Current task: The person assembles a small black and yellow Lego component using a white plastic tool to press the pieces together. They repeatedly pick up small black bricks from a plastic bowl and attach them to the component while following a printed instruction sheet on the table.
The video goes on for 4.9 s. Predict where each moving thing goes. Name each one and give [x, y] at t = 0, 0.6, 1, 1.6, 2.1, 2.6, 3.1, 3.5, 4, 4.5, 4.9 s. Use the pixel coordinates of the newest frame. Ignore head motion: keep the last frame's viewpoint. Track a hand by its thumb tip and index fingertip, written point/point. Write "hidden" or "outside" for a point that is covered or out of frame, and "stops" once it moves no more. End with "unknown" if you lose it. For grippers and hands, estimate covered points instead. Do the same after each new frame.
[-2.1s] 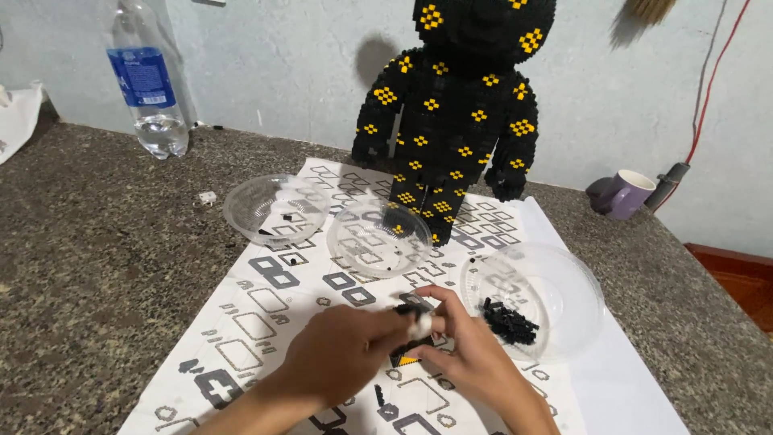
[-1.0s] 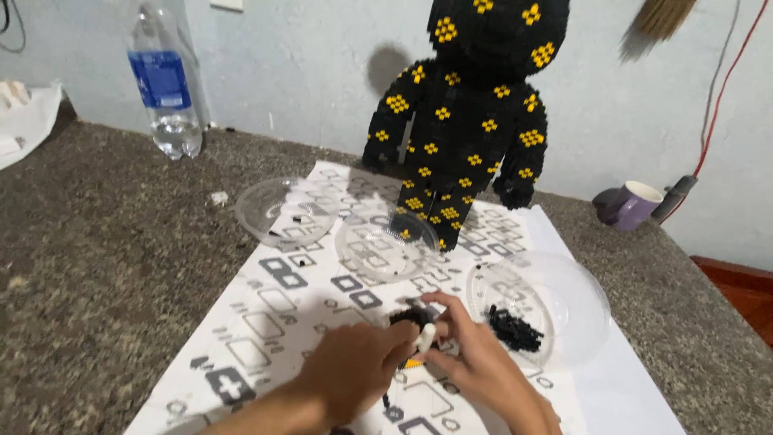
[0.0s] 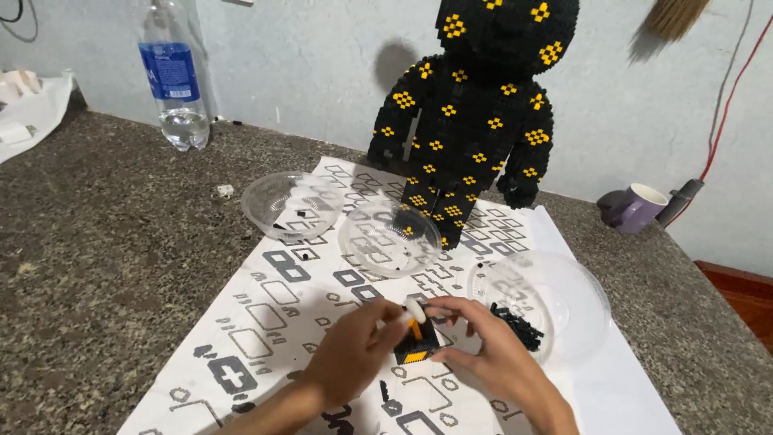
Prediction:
white plastic hammer tool: [412, 312] [408, 314] [408, 320] [406, 316] [405, 315] [403, 312] [399, 297] [407, 316] [421, 316] [411, 305] [397, 306]
left hand: [407, 321]/[408, 323] [404, 335]/[407, 328] [406, 341]/[407, 328] [410, 336]/[413, 328] [411, 336]/[410, 323] [408, 335]/[410, 320] [395, 301]/[402, 308] [395, 321]/[392, 333] [401, 325]/[417, 326] [405, 308]/[409, 318] [392, 314]/[397, 329]
right hand: [429, 359]/[430, 304] [424, 362]/[432, 291] [432, 349]/[440, 318] [431, 340]/[430, 331] [423, 338]/[430, 328] [414, 352]/[423, 317] [397, 346]/[423, 313] [401, 348]/[428, 309] [406, 351]/[423, 305] [393, 355]/[409, 312] [410, 354]/[408, 334]

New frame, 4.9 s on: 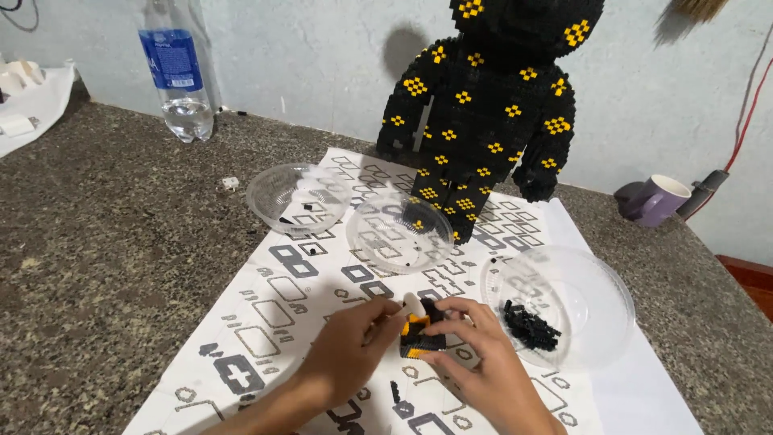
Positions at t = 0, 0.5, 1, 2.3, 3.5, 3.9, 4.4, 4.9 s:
white plastic hammer tool: [408, 306] [417, 319] [409, 315] [424, 312] [411, 277] [383, 295] [318, 306] [318, 306]
left hand: [404, 315]/[409, 331] [424, 337]/[418, 340] [414, 339]/[413, 334] [417, 319]/[420, 326] [411, 281]/[411, 283] [375, 296]/[374, 308] [409, 311]/[428, 299] [413, 305]/[420, 288]
right hand: [422, 356]/[420, 335] [428, 360]/[441, 311] [422, 344]/[446, 302] [411, 348]/[410, 341] [416, 347]/[414, 341] [429, 363]/[446, 293] [409, 363]/[435, 290] [420, 359]/[446, 278]

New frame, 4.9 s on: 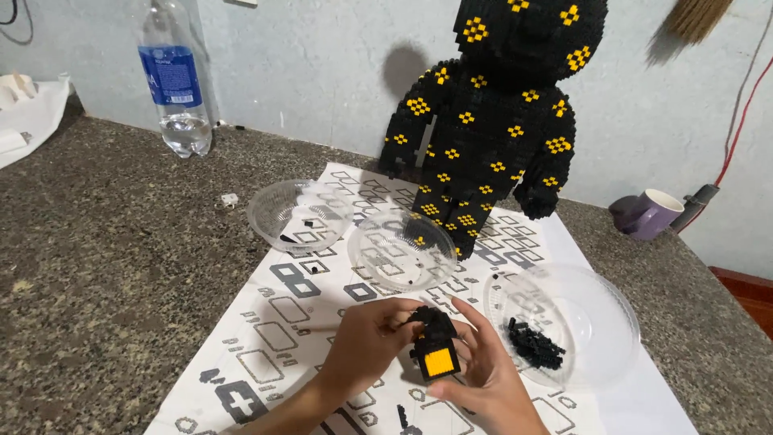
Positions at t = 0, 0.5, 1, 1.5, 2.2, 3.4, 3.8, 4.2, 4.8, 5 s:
left hand: [418, 327]/[425, 309] [416, 327]/[425, 310] [425, 331]/[430, 324] [425, 338]/[424, 340] [427, 342]/[423, 346] [431, 348]/[424, 353] [428, 346]/[423, 346] [429, 346]/[428, 340] [418, 362]/[422, 367] [423, 365]/[413, 375]
right hand: [428, 384]/[451, 298] [430, 374]/[446, 302] [433, 370]/[452, 303] [432, 371]/[449, 308] [432, 375]/[453, 305] [437, 374]/[459, 304] [433, 374]/[457, 307] [432, 371]/[456, 305] [441, 372]/[444, 327] [437, 376]/[434, 330]

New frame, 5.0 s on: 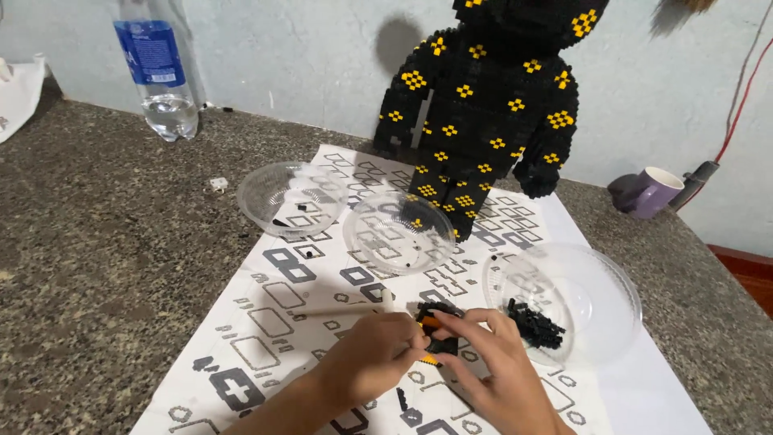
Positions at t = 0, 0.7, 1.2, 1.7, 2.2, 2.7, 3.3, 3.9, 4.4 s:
white plastic hammer tool: [359, 309] [359, 309] [359, 309] [359, 309] [359, 309] [359, 309] [378, 299] [462, 313] [478, 337]
left hand: [424, 347]/[414, 357] [425, 348]/[419, 355] [422, 343]/[416, 355] [414, 307]/[425, 291] [400, 315]/[433, 297] [390, 317]/[431, 295] [366, 312]/[359, 316] [422, 325]/[423, 334] [420, 342]/[422, 352]
right hand: [438, 358]/[435, 312] [439, 351]/[433, 302] [434, 354]/[429, 319] [443, 359]/[454, 311] [441, 357]/[439, 331] [440, 353]/[433, 348] [436, 359]/[430, 332] [423, 350]/[440, 294] [435, 349]/[444, 287]

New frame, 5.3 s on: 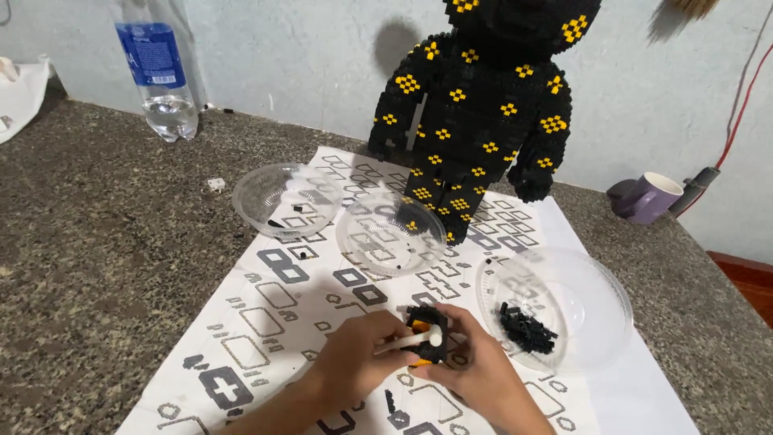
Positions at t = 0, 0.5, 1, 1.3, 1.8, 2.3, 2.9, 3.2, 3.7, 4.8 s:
white plastic hammer tool: [419, 340] [424, 335] [401, 313] [404, 315] [398, 309] [400, 310] [407, 311] [404, 309] [406, 310] [400, 323]
left hand: [415, 356]/[407, 347] [415, 351]/[409, 346] [413, 334]/[406, 350] [409, 331]/[405, 343] [406, 332]/[407, 334] [408, 332]/[407, 332] [413, 332]/[406, 337] [414, 331]/[410, 343] [408, 328]/[400, 341] [391, 335]/[361, 344]
right hand: [416, 371]/[431, 309] [414, 365]/[424, 328] [421, 346]/[422, 308] [420, 345]/[422, 312] [418, 344]/[418, 315] [416, 345]/[420, 317] [422, 335]/[417, 314] [426, 328]/[424, 311] [423, 329]/[420, 306] [418, 350]/[432, 287]

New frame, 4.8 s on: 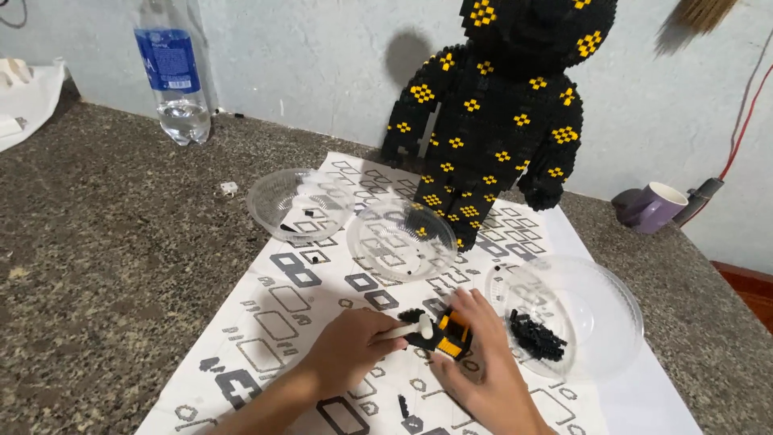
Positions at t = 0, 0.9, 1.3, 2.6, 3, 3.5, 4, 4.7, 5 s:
white plastic hammer tool: [413, 329] [408, 318] [407, 331] [392, 314] [403, 325] [401, 335] [403, 326] [404, 319] [423, 337]
small black and yellow brick component: [452, 336] [456, 320] stops
black brick frame piece: [418, 331] [412, 352] [410, 342] [407, 339] [408, 364] [407, 369] [405, 379] [408, 369] [433, 355]
left hand: [405, 341]/[376, 349] [401, 318]/[404, 330] [398, 335]/[402, 336] [392, 323]/[382, 327] [402, 328]/[401, 329] [400, 337]/[398, 344] [405, 344]/[394, 355] [409, 341]/[413, 343] [424, 356]/[430, 333]
right hand: [433, 356]/[446, 293] [407, 374]/[409, 331] [405, 362]/[418, 321] [415, 356]/[423, 322] [417, 354]/[420, 322] [412, 361]/[417, 311] [424, 355]/[423, 321] [421, 353]/[428, 322] [442, 349]/[438, 330]

